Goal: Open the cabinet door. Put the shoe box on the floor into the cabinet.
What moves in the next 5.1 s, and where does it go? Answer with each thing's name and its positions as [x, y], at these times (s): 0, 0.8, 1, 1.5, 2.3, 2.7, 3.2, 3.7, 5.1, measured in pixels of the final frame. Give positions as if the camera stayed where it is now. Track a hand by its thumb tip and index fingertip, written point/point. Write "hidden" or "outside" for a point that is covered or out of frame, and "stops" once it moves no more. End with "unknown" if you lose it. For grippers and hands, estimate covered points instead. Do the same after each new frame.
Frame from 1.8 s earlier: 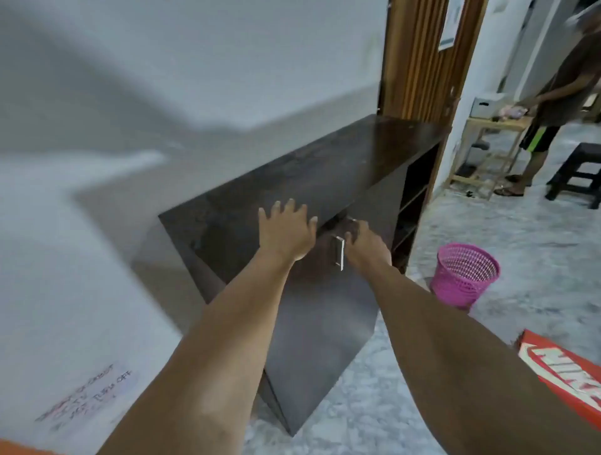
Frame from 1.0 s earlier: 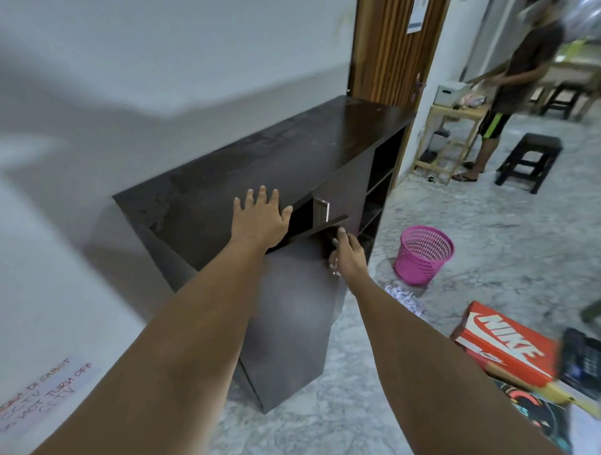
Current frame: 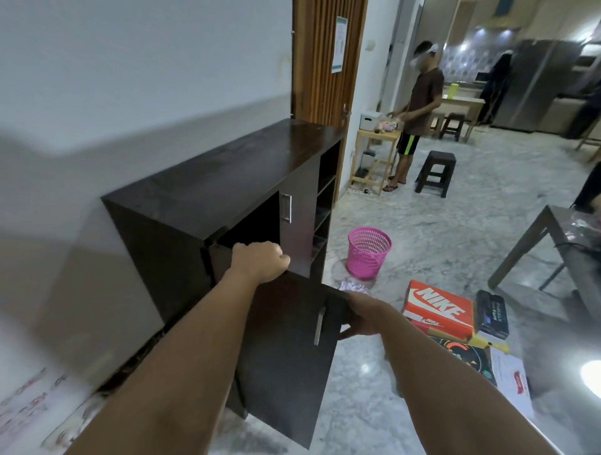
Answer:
dark right-hinged cabinet door: [300, 220] [300, 220] [296, 245] [303, 244] [340, 243] [339, 242] [342, 299] stops
black Foamies shoe box: [467, 358] [467, 358] [467, 358] [467, 358] [467, 358] [467, 358] [467, 358] [467, 358] [422, 358]
left hand: [282, 256]/[280, 259] [270, 197]/[263, 190] [279, 184]/[262, 174] [282, 182]/[262, 172] [285, 180]/[263, 172] [285, 179]/[264, 170] [310, 204]/[305, 183] [421, 276]/[414, 271] [400, 355]/[389, 361]
right hand: [330, 301]/[321, 312] [302, 225]/[304, 228] [291, 205]/[297, 203] [304, 213]/[314, 211] [383, 201]/[390, 192] [379, 189]/[389, 187] [398, 234]/[420, 222] [493, 305]/[504, 308] [445, 370]/[451, 374]

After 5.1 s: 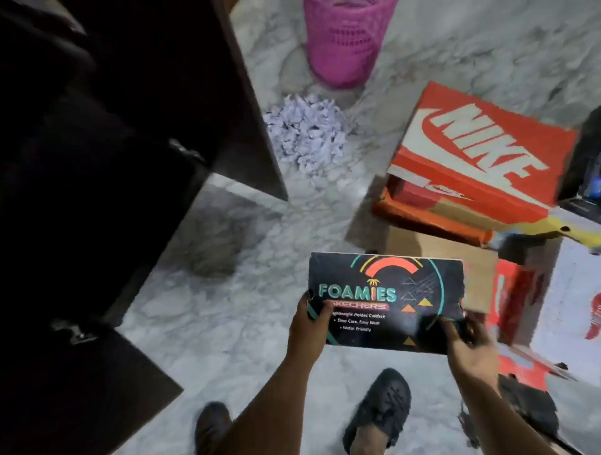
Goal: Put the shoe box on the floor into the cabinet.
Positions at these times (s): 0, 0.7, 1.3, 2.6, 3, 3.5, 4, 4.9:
black Foamies shoe box: [387, 302] [85, 275] [51, 265] hidden hidden [63, 300] stops
tan shoe box with diamond logo: [451, 251] hidden hidden [402, 278] [388, 269] [223, 257] [57, 250] [13, 265]
left hand: [331, 298]/[317, 291] [80, 299]/[90, 311] [45, 286]/[64, 290] [372, 262]/[363, 244] [360, 260]/[358, 254] [196, 263]/[189, 259] [29, 288]/[5, 301] [93, 265]/[94, 262]
right hand: [435, 320]/[449, 321] [133, 252]/[130, 228] [75, 234]/[76, 210] [441, 265]/[464, 262] [426, 272]/[441, 272] [267, 246]/[270, 249] [116, 231]/[118, 212] [118, 246]/[110, 225]

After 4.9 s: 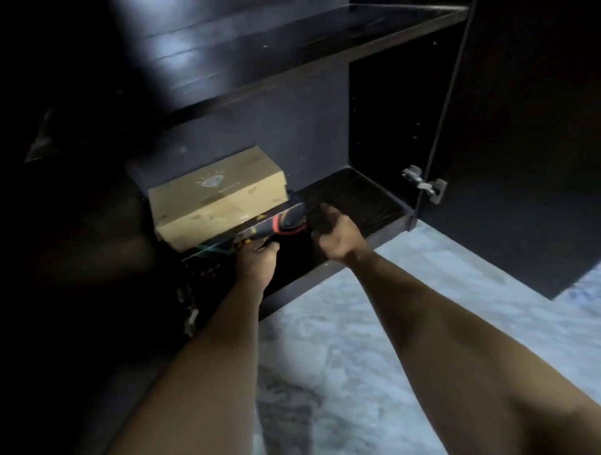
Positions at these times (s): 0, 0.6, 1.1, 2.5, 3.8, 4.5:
dark Onitsuka Tiger shoe box: hidden hidden outside [269, 151] hidden hidden
left hand: [277, 245]/[276, 243] outside outside [192, 175]/[171, 185] outside unknown
right hand: [314, 238]/[317, 214] outside outside [354, 148]/[373, 146] outside unknown

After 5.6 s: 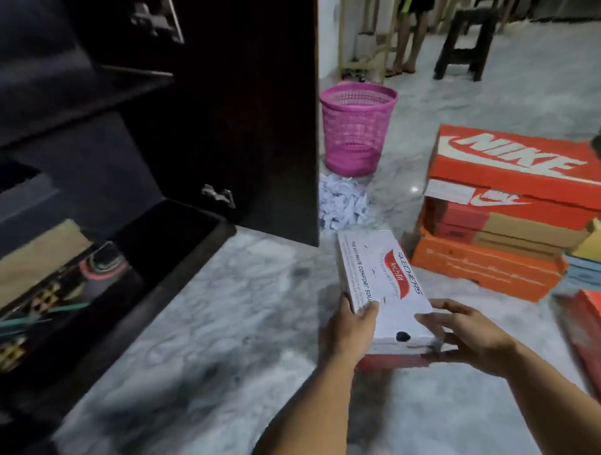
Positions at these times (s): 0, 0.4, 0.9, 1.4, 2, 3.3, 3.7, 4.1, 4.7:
white and red Skechers shoe box: [387, 293] [245, 271] [167, 227] [140, 217] [181, 223] stops
coral GoWalk 4 shoe box: [582, 333] [582, 333] [582, 333] [582, 333] [582, 333] [559, 363] [417, 333] [251, 278] [141, 191]
left hand: [376, 302]/[364, 296] [234, 289]/[230, 284] [171, 239]/[163, 241] [161, 230]/[156, 238] [205, 256]/[201, 271] [585, 357]/[553, 366] [406, 330]/[387, 337] [226, 279]/[231, 297] [143, 194]/[123, 213]
right hand: [420, 320]/[417, 307] [280, 294]/[272, 276] [205, 233]/[215, 226] [179, 249]/[185, 232] [312, 262]/[317, 252] outside [463, 350]/[464, 343] [296, 277]/[304, 289] [175, 190]/[176, 182]

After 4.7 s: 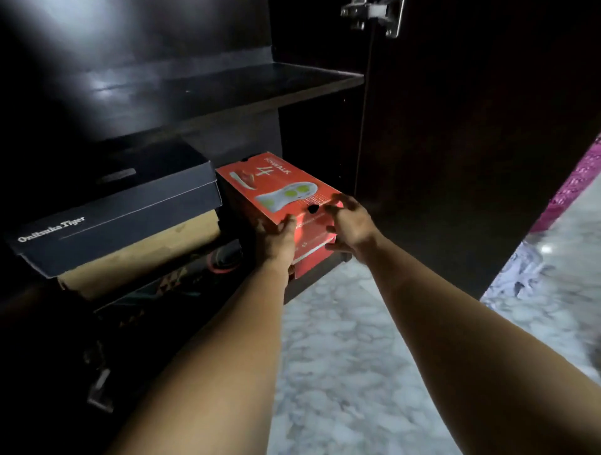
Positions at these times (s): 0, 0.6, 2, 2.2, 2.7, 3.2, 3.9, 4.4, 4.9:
coral GoWalk 4 shoe box: [280, 195] [273, 188] hidden [286, 220] stops
red Nike shoe box: hidden hidden outside outside outside [190, 138] [102, 133] [125, 163] [125, 163]
left hand: [295, 207]/[264, 217] [287, 233]/[266, 241] outside outside unknown
right hand: [326, 208]/[328, 198] [341, 236]/[339, 223] outside outside unknown

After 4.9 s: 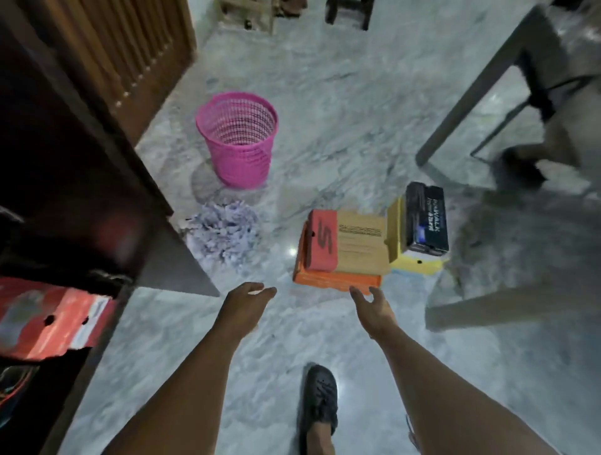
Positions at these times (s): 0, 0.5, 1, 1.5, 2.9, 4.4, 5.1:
tan and red Skechers Performance shoe box: [347, 242] [337, 250] [334, 275] [271, 342] outside hidden hidden
orange Dr. Osha shoe box: [336, 278] [336, 278] [336, 278] [336, 278] hidden [341, 253] [309, 300]
left hand: [276, 287]/[268, 287] [328, 250]/[311, 247] [319, 273]/[313, 277] [233, 412]/[227, 412] outside [314, 254]/[306, 252] [276, 316]/[268, 316]
right hand: [353, 286]/[371, 285] [384, 254]/[394, 259] [380, 275]/[384, 274] [310, 349]/[316, 343] outside [368, 265]/[380, 268] [351, 313]/[358, 306]

